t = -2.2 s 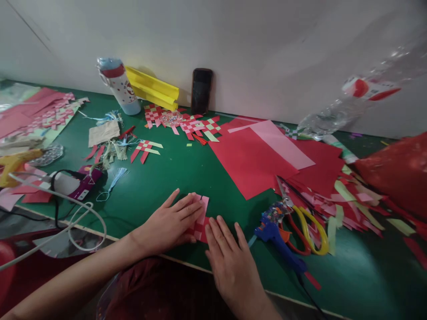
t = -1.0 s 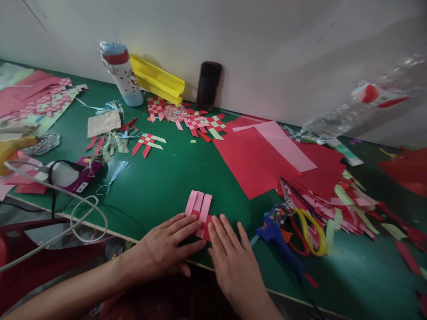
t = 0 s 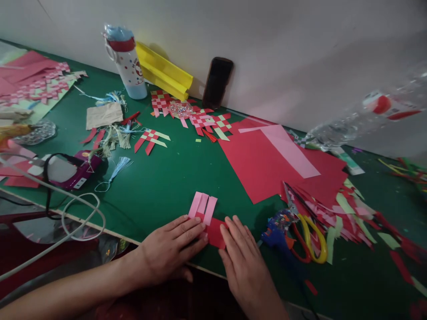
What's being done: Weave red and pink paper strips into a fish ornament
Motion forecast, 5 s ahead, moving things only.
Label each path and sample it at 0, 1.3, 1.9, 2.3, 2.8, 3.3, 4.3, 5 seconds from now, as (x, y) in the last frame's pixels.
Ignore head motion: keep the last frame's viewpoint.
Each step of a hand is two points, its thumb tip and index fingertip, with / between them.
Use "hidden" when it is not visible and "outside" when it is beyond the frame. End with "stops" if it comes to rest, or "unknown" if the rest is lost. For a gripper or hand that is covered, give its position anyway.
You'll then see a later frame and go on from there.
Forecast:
blue hot glue gun: (276, 234) (276, 234) (276, 234) (276, 234) (276, 234) (276, 234) (277, 236) (319, 277)
left hand: (193, 284)/(207, 239) (196, 277)/(206, 235) (197, 263)/(207, 239) (197, 256)/(208, 239) (202, 253)/(209, 240) (210, 247)/(206, 240) (207, 239)/(203, 242) (206, 238)/(204, 242)
right hand: (223, 247)/(219, 225) (257, 265)/(244, 245) (235, 250)/(220, 239) (228, 243)/(218, 239) (220, 236)/(212, 238) (220, 239)/(213, 241) (281, 249)/(286, 233) (310, 291)/(319, 259)

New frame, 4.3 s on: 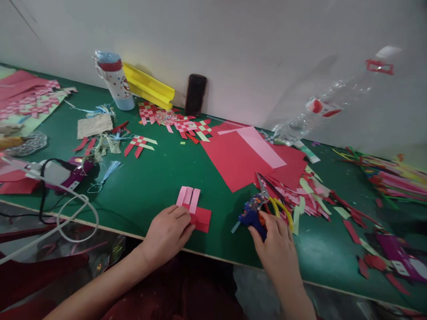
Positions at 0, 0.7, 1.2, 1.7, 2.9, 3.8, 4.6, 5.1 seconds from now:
blue hot glue gun: (252, 216) (278, 237) hidden hidden (222, 247) stops
right hand: (254, 224)/(259, 212) (269, 246)/(277, 223) unknown

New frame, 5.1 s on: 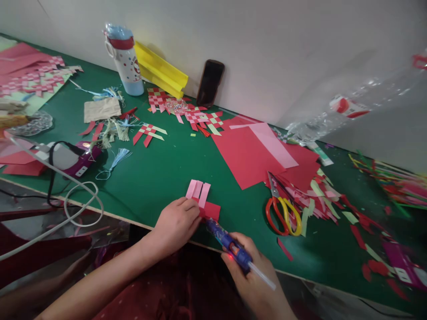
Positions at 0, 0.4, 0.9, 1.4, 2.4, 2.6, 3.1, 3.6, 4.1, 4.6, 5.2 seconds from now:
blue hot glue gun: (231, 245) (236, 248) (236, 243) (236, 241) (235, 241) (233, 243) (252, 244) (270, 240) (276, 244) (280, 246) (273, 244)
right hand: (230, 250)/(229, 237) (232, 253)/(235, 240) (229, 245)/(240, 242) (228, 243)/(241, 241) (230, 244)/(242, 241) (229, 245)/(234, 233) (255, 245)/(250, 236) (292, 249)/(263, 235) (356, 279)/(269, 230) (381, 297)/(279, 230) (368, 291)/(273, 227)

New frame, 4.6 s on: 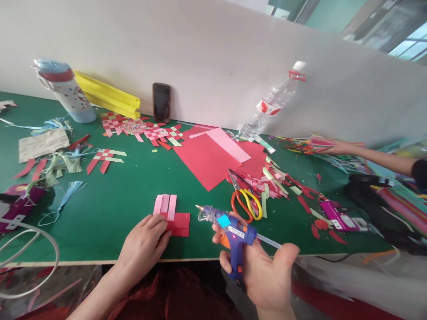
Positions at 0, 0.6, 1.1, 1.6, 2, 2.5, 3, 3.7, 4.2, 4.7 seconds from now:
blue hot glue gun: (234, 233) (231, 233) (233, 230) (205, 219) (205, 219) (208, 221) (208, 224) (209, 225) (211, 231) (247, 229)
left hand: (168, 228)/(168, 233) (170, 230)/(168, 235) (168, 233)/(173, 236) (194, 227)/(198, 220) (206, 209)/(204, 216) (208, 210)/(205, 218) (203, 216)/(211, 212) (207, 221)/(214, 217) (211, 228)/(213, 230) (176, 238)/(179, 231)
right hand: (300, 247)/(232, 218) (293, 246)/(230, 217) (246, 248)/(236, 210) (214, 228)/(223, 204) (234, 235)/(231, 218) (213, 254)/(196, 274) (209, 252)/(195, 274) (207, 253)/(194, 276) (229, 255)/(229, 231) (232, 245)/(233, 240)

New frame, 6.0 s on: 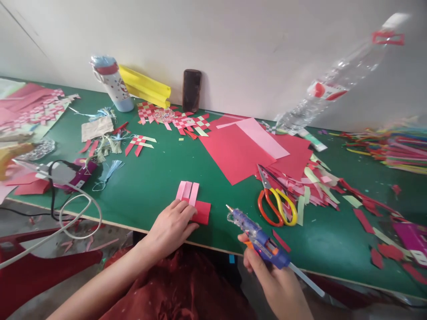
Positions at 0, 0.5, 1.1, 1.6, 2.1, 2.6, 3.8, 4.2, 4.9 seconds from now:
blue hot glue gun: (260, 239) (240, 248) (239, 244) (231, 237) stops
left hand: (194, 222)/(194, 219) (194, 216)/(193, 218) (190, 212)/(189, 221) stops
right hand: (250, 251)/(244, 240) (237, 253)/(231, 248) (232, 246)/(229, 232) (221, 237)/(222, 225) (221, 238)/(224, 229) (218, 238)/(219, 232) (222, 240)/(224, 237) (221, 238)/(221, 236) (220, 237)/(223, 237)

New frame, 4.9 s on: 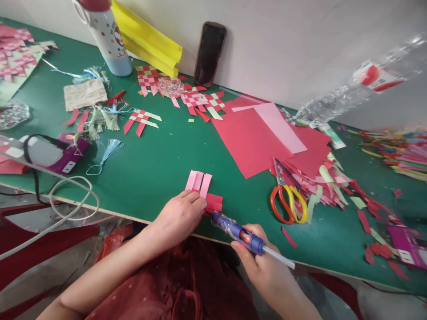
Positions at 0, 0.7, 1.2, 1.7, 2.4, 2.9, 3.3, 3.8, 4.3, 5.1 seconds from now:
blue hot glue gun: (240, 234) (251, 239) (290, 197) (272, 199) (268, 201) stops
left hand: (202, 207)/(200, 215) (203, 207)/(200, 214) (202, 212)/(204, 217) (201, 211)/(204, 218) (203, 212)/(204, 217) (201, 229)/(205, 217) (200, 234)/(205, 214) (199, 228)/(206, 210) (200, 225)/(207, 212) (197, 199)/(204, 196)
right hand: (237, 238)/(238, 236) (249, 248)/(248, 243) (286, 211)/(302, 190) (283, 218)/(279, 197) (229, 227)/(210, 212) (237, 232)/(216, 215) (235, 231)/(216, 215) (236, 231)/(217, 215) (230, 211)/(225, 197) (225, 204)/(220, 201)

